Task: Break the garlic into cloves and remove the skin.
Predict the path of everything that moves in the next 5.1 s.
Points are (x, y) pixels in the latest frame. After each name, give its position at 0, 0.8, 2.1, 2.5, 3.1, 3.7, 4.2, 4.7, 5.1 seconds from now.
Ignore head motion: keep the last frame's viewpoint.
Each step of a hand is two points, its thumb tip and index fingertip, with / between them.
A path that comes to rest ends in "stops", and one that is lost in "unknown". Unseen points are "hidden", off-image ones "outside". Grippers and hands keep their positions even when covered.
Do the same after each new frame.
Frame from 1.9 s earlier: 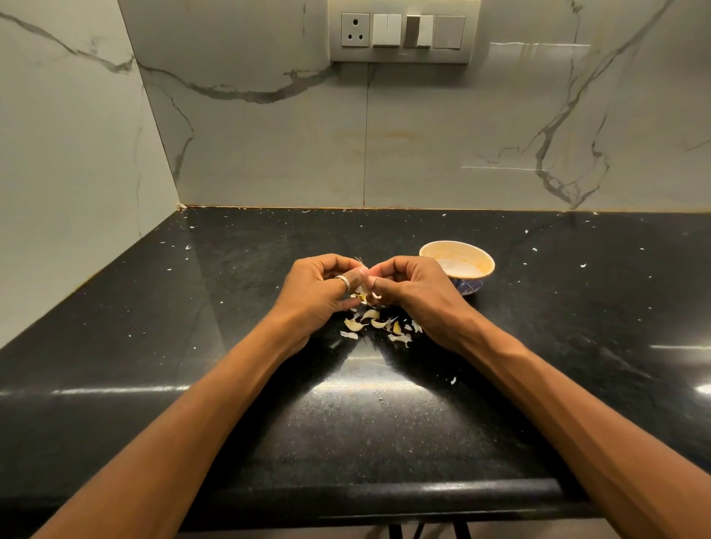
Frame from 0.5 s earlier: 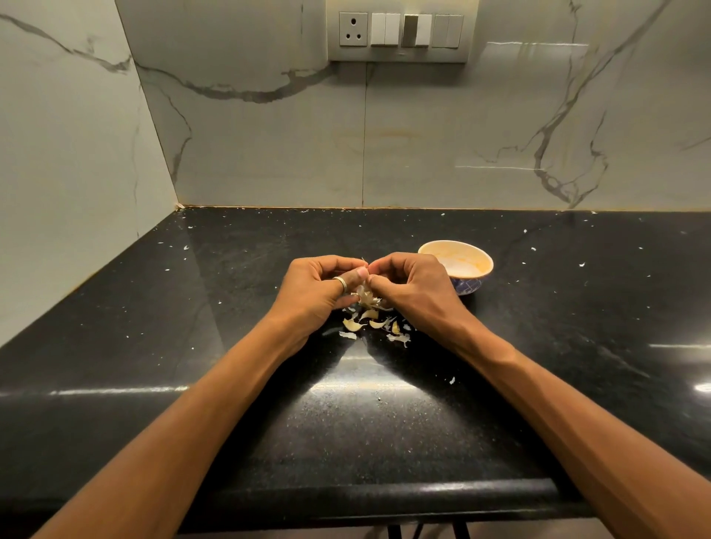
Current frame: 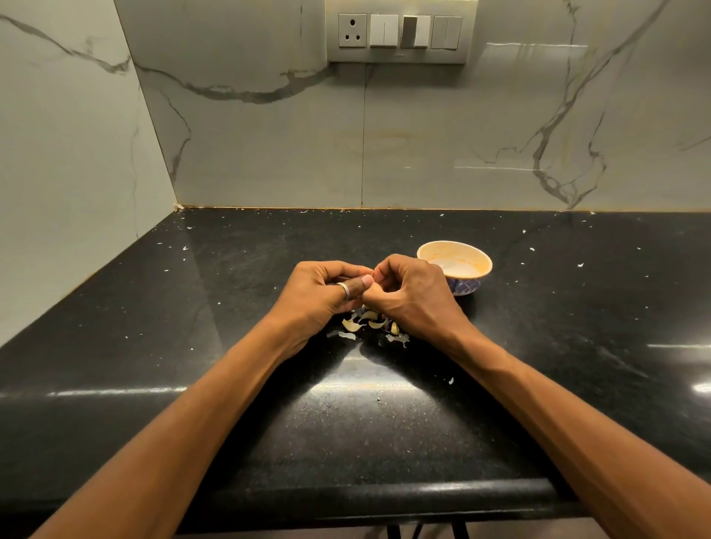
small garlic clove: (351, 326) (351, 326) (351, 326) (349, 324) (357, 267) (374, 265) (373, 276) (381, 276) (379, 266)
left hand: (369, 282)/(375, 274) (353, 267)/(355, 264) (367, 296)/(374, 290) (354, 267)/(356, 258) (352, 264)/(348, 259) (374, 271)/(380, 278) (372, 279)/(375, 295) (375, 282)/(383, 297) (376, 272)/(378, 258)
right hand: (367, 284)/(375, 287) (380, 265)/(371, 261) (390, 334)/(384, 324) (356, 315)/(345, 309) (367, 273)/(356, 269) (380, 260)/(374, 256) (375, 273)/(377, 282) (380, 274)/(392, 288) (380, 262)/(379, 275)

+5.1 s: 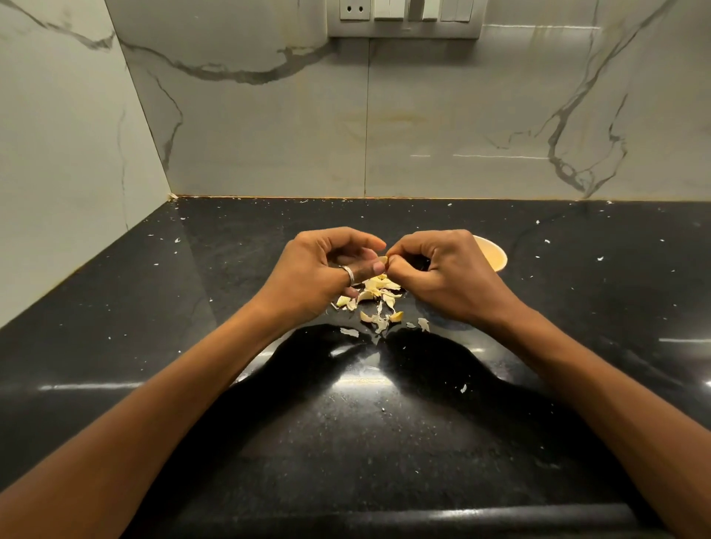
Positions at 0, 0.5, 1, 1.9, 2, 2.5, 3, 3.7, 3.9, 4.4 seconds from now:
small garlic clove: (383, 260) (385, 256) (361, 235) (377, 244) (378, 244) (374, 252) (375, 252) (377, 246) (372, 251) (369, 254)
left hand: (380, 267)/(383, 251) (382, 261)/(380, 250) (350, 231)/(352, 224) (369, 250)/(375, 241) (370, 247)/(372, 239) (367, 254)/(372, 255) (365, 258)/(373, 263) (366, 253)/(373, 261) (363, 257)/(368, 265) (369, 255)/(366, 268)
right hand: (385, 257)/(384, 271) (382, 253)/(382, 268) (398, 246)/(394, 267) (385, 257)/(377, 249) (386, 259)/(379, 246) (377, 264)/(379, 255) (379, 262)/(377, 252) (387, 249)/(383, 238) (379, 256)/(377, 247) (378, 254)/(372, 252)

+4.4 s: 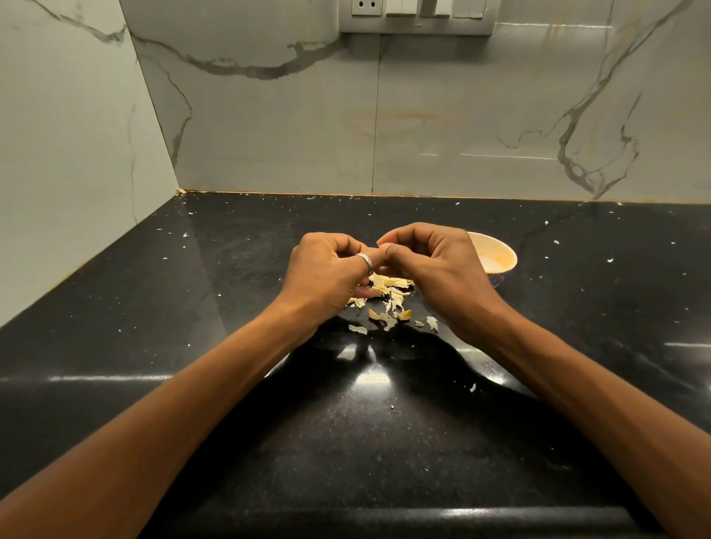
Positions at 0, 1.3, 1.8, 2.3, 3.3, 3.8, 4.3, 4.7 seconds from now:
small garlic clove: (379, 251) (383, 255) (380, 257) (380, 266) (379, 264) (380, 271) (380, 268) (378, 262)
left hand: (379, 253)/(375, 265) (377, 259)/(384, 252) (371, 253)/(376, 256) (380, 266)/(376, 266) (371, 264)/(377, 272) (374, 268)/(375, 272) (371, 268)/(377, 274) (372, 261)/(380, 267)
right hand: (388, 251)/(382, 249) (391, 257)/(387, 250) (387, 263)/(380, 252) (387, 269)/(377, 262) (384, 272)/(379, 267) (389, 271)/(378, 268) (389, 274)/(379, 267) (387, 264)/(371, 260)

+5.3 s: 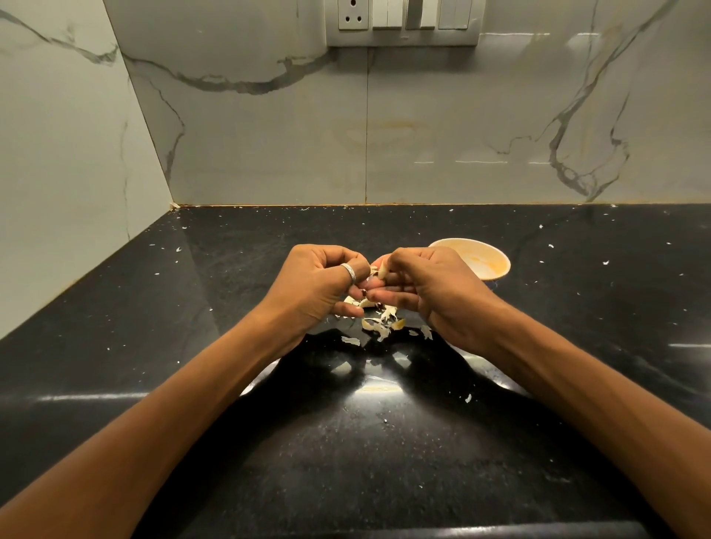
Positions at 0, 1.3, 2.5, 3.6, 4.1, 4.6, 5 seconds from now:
small garlic clove: (373, 271) (372, 267) (379, 263) (378, 263) (373, 267) (386, 266) (381, 256)
left hand: (363, 270)/(372, 277) (373, 267)/(371, 272) (380, 270)/(374, 273) (385, 266)/(374, 277) (369, 262)/(364, 267) (351, 257)/(347, 254) (373, 266)/(373, 266)
right hand: (386, 271)/(374, 278) (376, 265)/(377, 271) (377, 255)/(381, 265) (377, 254)/(374, 265) (372, 258)/(373, 270) (382, 255)/(374, 259) (387, 258)/(380, 248)

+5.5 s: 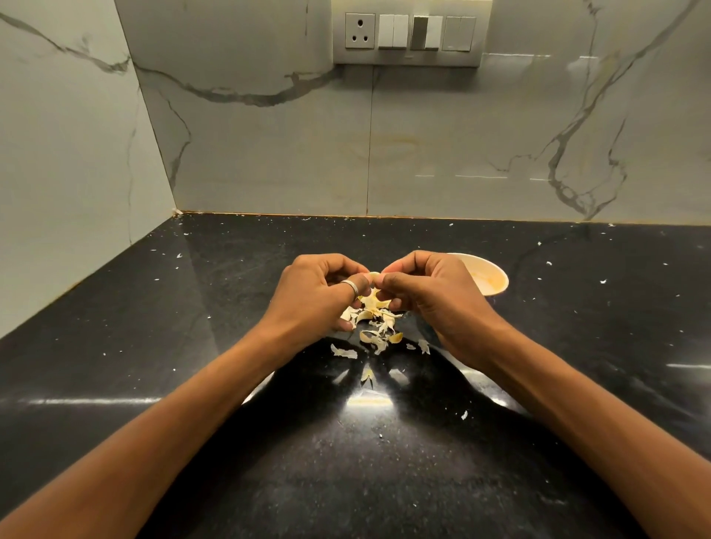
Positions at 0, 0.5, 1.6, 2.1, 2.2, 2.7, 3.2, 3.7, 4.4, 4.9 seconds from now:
left hand: (367, 278)/(371, 278) (366, 282)/(373, 284) (370, 273)/(371, 275) (363, 280)/(370, 282) (363, 281)/(367, 283) (369, 285)/(372, 286) (375, 285)/(376, 285) (373, 284)/(368, 294) (367, 276)/(363, 273) (373, 280)/(376, 276)
right hand: (380, 283)/(382, 280) (377, 290)/(375, 284) (380, 282)/(374, 274) (380, 295)/(376, 285) (380, 295)/(374, 285) (383, 291)/(381, 283) (384, 288)/(384, 280) (379, 288)/(375, 281) (393, 273)/(382, 266) (382, 269)/(381, 272)

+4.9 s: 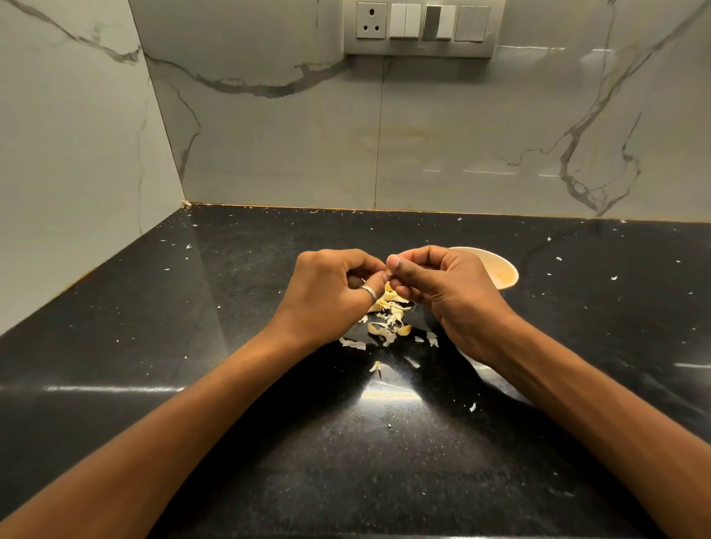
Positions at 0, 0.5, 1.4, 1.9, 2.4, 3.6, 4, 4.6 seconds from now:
right hand: (392, 262)/(391, 264) (395, 263)/(391, 263) (395, 256)/(394, 255) (394, 258)/(393, 257) (392, 261)/(391, 261) (388, 276)/(383, 261) (387, 271)/(382, 258) (383, 281)/(380, 276)

